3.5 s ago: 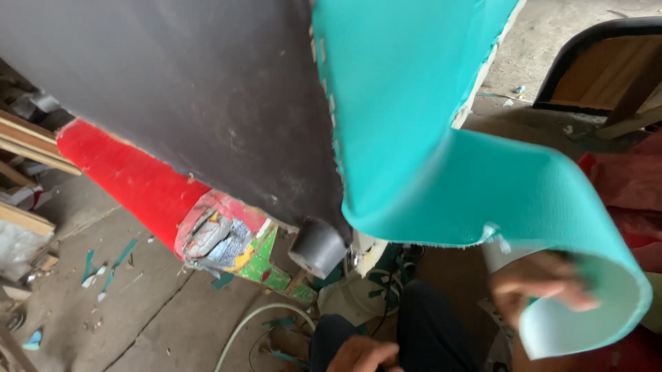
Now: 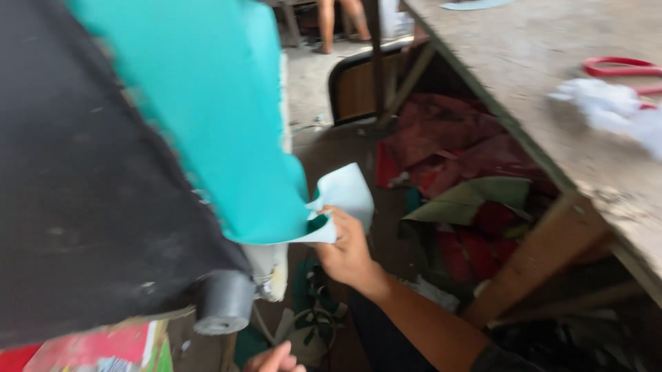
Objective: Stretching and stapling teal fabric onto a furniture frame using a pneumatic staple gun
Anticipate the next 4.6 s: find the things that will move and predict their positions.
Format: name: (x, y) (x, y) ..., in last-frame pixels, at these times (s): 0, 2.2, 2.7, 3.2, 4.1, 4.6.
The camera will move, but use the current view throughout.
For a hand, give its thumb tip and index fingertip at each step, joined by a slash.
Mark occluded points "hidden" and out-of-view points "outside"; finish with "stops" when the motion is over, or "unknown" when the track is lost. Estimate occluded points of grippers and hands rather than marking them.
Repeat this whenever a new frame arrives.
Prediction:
teal upholstery fabric: (259, 170) hidden hidden (292, 200) (310, 183) (349, 168)

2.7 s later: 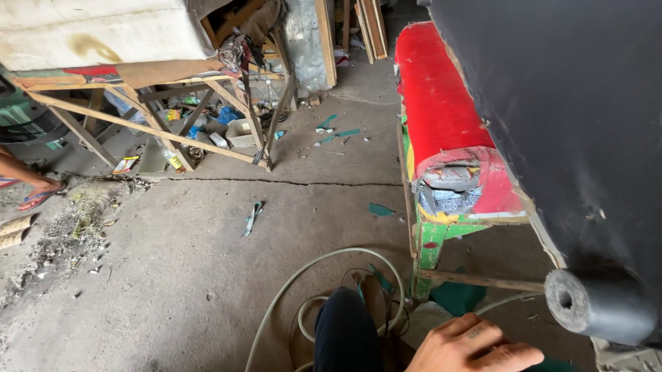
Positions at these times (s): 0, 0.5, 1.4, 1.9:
left hand: (531, 371)/(540, 349) outside outside outside

